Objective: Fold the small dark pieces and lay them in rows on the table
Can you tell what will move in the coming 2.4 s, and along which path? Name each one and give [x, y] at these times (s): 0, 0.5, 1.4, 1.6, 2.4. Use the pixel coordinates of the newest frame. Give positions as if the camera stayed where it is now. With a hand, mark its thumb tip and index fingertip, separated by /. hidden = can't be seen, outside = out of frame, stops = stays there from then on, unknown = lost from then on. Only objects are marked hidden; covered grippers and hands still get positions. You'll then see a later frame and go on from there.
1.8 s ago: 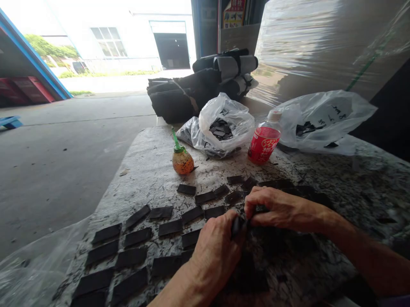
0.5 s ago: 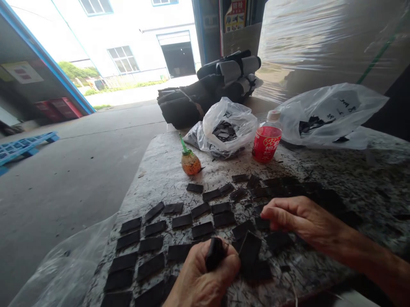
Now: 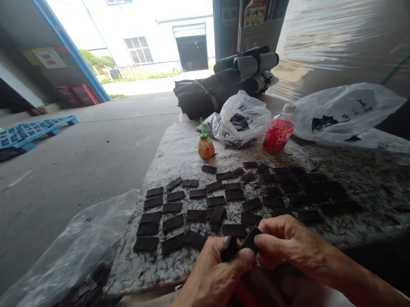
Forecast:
small black hand tool: [229, 248] [229, 262] [230, 285] [222, 280] [217, 275]
small dark rectangular piece: [250, 240] [252, 262] [251, 285] [245, 281] [244, 280]
left hand: [261, 253]/[265, 271] [259, 267]/[269, 293] [257, 296]/outside [257, 291]/outside [240, 278]/outside
right hand: [255, 242]/[266, 258] [249, 246]/[259, 269] [251, 288]/[254, 297] [247, 280]/[253, 289] [244, 285]/[246, 294]

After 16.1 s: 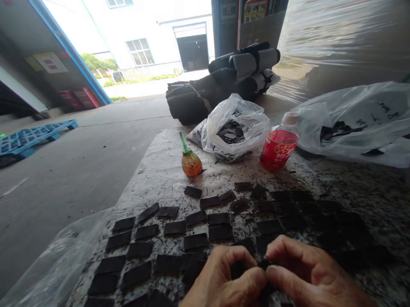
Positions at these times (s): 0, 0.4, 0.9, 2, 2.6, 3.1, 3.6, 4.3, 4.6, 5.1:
small dark rectangular piece: [263, 266] [248, 237] [241, 235] [233, 242] hidden hidden hidden hidden hidden hidden
left hand: [267, 273]/[256, 284] [245, 249]/[241, 238] [241, 245]/[231, 249] [215, 228]/[203, 234] [224, 235]/[238, 216] [221, 235]/[236, 215] [227, 238]/[237, 217] [221, 233]/[237, 215] [222, 234]/[236, 220] unknown
right hand: [265, 268]/[271, 275] [257, 235]/[259, 242] [248, 235]/[246, 238] [256, 215]/[258, 221] [241, 200]/[241, 204] [244, 199]/[244, 203] [250, 192]/[248, 194] [248, 200]/[246, 202] [250, 201]/[248, 202] [243, 202]/[248, 201]

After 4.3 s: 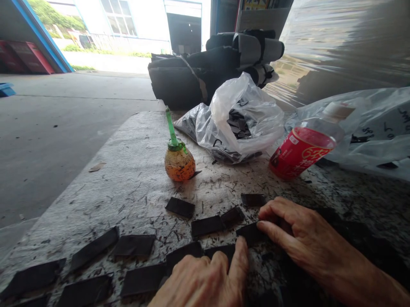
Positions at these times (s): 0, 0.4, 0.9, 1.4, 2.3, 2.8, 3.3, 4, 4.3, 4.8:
right hand: [263, 222]/[260, 226] [265, 223]/[262, 226] [255, 225]/[261, 224] [276, 222]/[264, 221] [298, 214]/[290, 211] [331, 200]/[322, 196] [325, 230]/[310, 231] [274, 279]/[279, 297] [261, 224]/[258, 229] [241, 214]/[241, 222]

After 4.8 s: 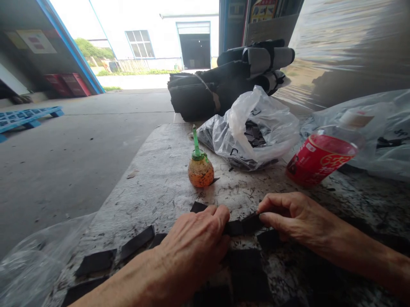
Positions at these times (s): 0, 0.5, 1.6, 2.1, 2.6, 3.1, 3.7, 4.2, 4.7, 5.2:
small dark rectangular piece: [233, 228] [236, 227] [229, 228] [205, 230] [196, 227] [196, 227] [196, 227] [196, 227] hidden hidden
left hand: [222, 233]/[224, 235] [226, 234]/[229, 231] [233, 219]/[230, 220] [201, 218]/[212, 216] [224, 256]/[246, 240] [217, 253]/[241, 237] [211, 256]/[240, 241] [212, 258]/[243, 243] [216, 253]/[245, 242] [225, 252]/[237, 252]
right hand: [261, 218]/[261, 226] [267, 218]/[267, 225] [272, 222]/[274, 227] [258, 221]/[260, 227] [256, 219]/[258, 226] [259, 217]/[262, 224] [261, 214]/[263, 215] [258, 211]/[263, 212] [260, 213]/[263, 212] [276, 194]/[281, 208]

